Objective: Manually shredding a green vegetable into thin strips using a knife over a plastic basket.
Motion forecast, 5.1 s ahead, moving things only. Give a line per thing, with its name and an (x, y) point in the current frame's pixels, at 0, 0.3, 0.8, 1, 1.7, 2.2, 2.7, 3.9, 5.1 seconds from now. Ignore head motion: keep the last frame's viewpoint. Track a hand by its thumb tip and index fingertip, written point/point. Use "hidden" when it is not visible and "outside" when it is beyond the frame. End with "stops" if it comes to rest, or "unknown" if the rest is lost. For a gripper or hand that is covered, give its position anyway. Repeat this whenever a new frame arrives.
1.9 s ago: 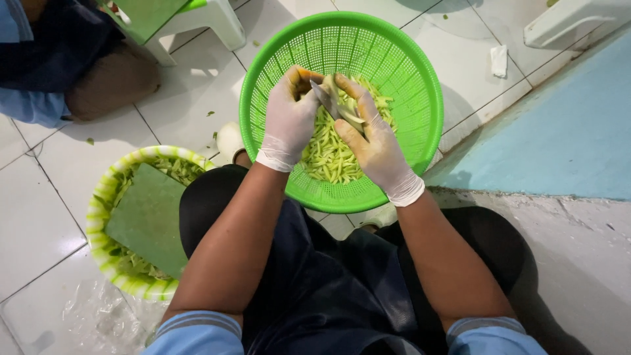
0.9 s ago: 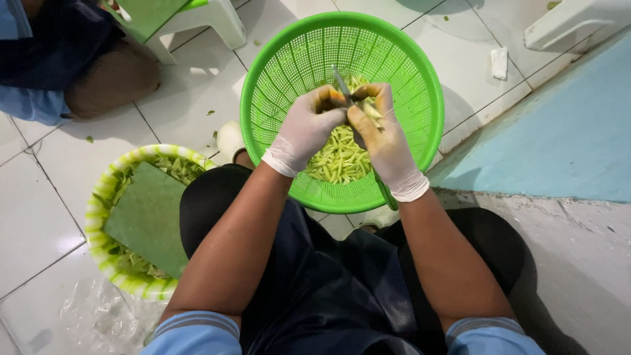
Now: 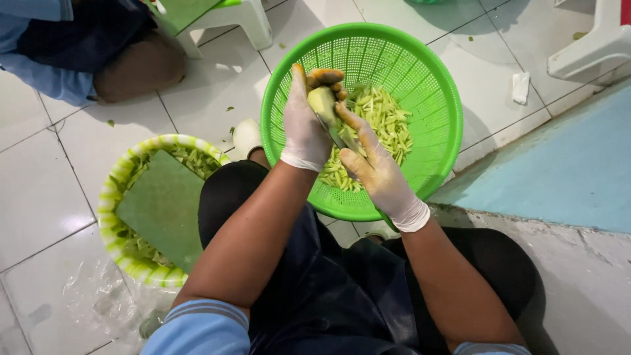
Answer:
green-handled knife: (353, 163) (352, 160) (353, 156) (354, 156) (360, 164) (362, 162) (367, 168) (404, 155) (382, 146)
peeled pale green vegetable chunk: (322, 104) (323, 104) (328, 111) (332, 112) (337, 114) (343, 116) (346, 118) (366, 101) (364, 106)
left hand: (293, 67)/(334, 78) (284, 70)/(334, 84) (289, 76)/(351, 90) (294, 77)/(356, 92) (291, 72)/(357, 72) (360, 92)/(361, 74) (349, 82)/(362, 76) (374, 101)/(374, 80) (367, 99)/(368, 94)
right hand: (342, 150)/(337, 108) (338, 149)/(335, 110) (340, 142)/(338, 114) (343, 140)/(342, 116) (346, 137)/(345, 105) (347, 138)/(348, 106) (351, 126)/(351, 103) (409, 115)/(387, 94) (380, 115)/(386, 104)

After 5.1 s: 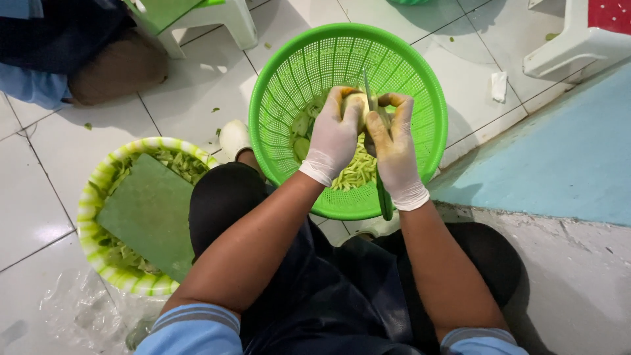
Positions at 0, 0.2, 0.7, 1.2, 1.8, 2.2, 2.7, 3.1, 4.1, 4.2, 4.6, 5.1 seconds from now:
green-handled knife: (377, 146) (383, 154) (361, 148) (385, 147) (366, 146) (386, 153) (358, 142) (372, 142) (364, 133) (362, 133) (364, 151) (365, 114)
peeled pale green vegetable chunk: (357, 106) (369, 125) (341, 90) (368, 123) (350, 98) (371, 121) (339, 88) (362, 108) (366, 114) (365, 114) hidden hidden
left hand: (359, 100)/(360, 94) (369, 110)/(373, 109) (333, 83)/(338, 76) (367, 109)/(371, 106) (351, 88)/(349, 85) (370, 105)/(370, 103) (328, 75)/(331, 77) (358, 99)/(358, 98) (370, 104)/(360, 124) (369, 110)/(359, 124) (351, 148)/(353, 122) (364, 118)/(371, 96)
right hand: (374, 115)/(379, 104) (388, 103)/(385, 99) (354, 127)/(356, 90) (384, 102)/(376, 96) (357, 115)/(358, 87) (380, 99)/(373, 97) (351, 126)/(352, 92) (360, 103)/(362, 91) (364, 116)/(362, 106) (361, 116)/(355, 106) (378, 101)/(381, 91) (365, 124)/(363, 99)

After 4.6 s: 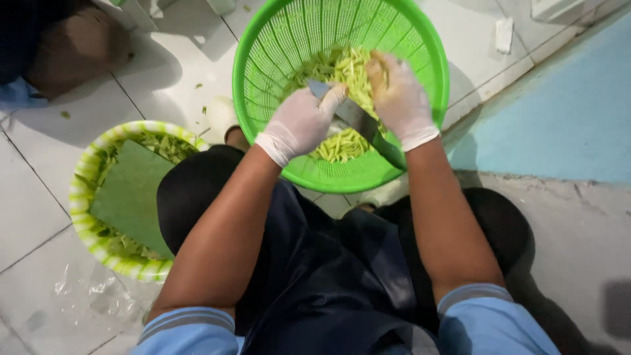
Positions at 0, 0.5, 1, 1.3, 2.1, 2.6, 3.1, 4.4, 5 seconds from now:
green-handled knife: (359, 120) (357, 78) (361, 102) (348, 101) (361, 108) (350, 105) (353, 94) (351, 100) (354, 103)
peeled pale green vegetable wedge: hidden hidden (339, 47) (328, 44) (340, 63) (331, 56) (343, 67) (334, 60) (330, 59)
left hand: (344, 117)/(344, 89) (356, 83)/(363, 56) (326, 37)/(345, 22) (313, 38)/(336, 18) (327, 49)/(343, 40) (313, 43)/(336, 36) (330, 56)/(346, 50) (319, 50)/(337, 41) (320, 49)/(333, 44)
right hand: (372, 62)/(374, 49) (358, 91)/(354, 61) (359, 101)/(353, 53) (346, 98)/(341, 51) (361, 84)/(356, 49) (346, 95)/(337, 49) (352, 84)/(349, 46) (352, 91)/(343, 49) (350, 98)/(341, 55)

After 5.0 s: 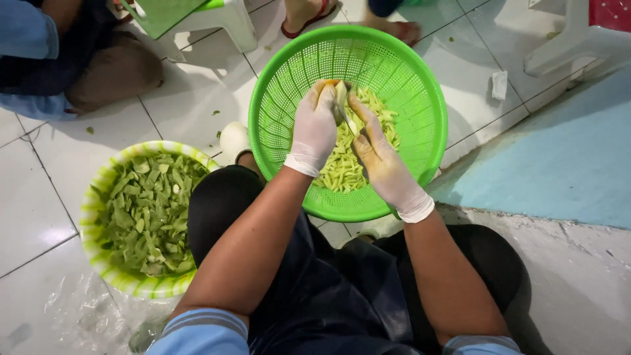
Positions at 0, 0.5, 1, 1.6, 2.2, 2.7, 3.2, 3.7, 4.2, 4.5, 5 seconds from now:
green-handled knife: (359, 138) (363, 137) (361, 136) (363, 135) (368, 137) (362, 132) (365, 135) (375, 138) (372, 133) (367, 133) (366, 133)
peeled pale green vegetable wedge: (340, 99) (351, 108) (336, 94) (351, 106) (339, 91) (343, 95) (352, 107) (356, 108) (345, 90) (346, 93) (353, 106)
left hand: (332, 90)/(343, 86) (341, 90)/(349, 90) (332, 80)/(347, 70) (349, 93)/(354, 89) (334, 84)/(344, 71) (337, 86)/(350, 73) (349, 98)/(360, 92) (357, 99)/(366, 89) (341, 93)/(346, 75) (339, 88)/(339, 78) (348, 103)/(351, 94)
right hand: (356, 133)/(349, 97) (363, 119)/(359, 88) (363, 128)/(354, 93) (366, 120)/(360, 91) (370, 124)/(368, 95) (357, 129)/(355, 92) (362, 121)/(357, 95) (379, 111)/(370, 93) (372, 124)/(367, 91) (364, 128)/(357, 93) (363, 121)/(359, 93)

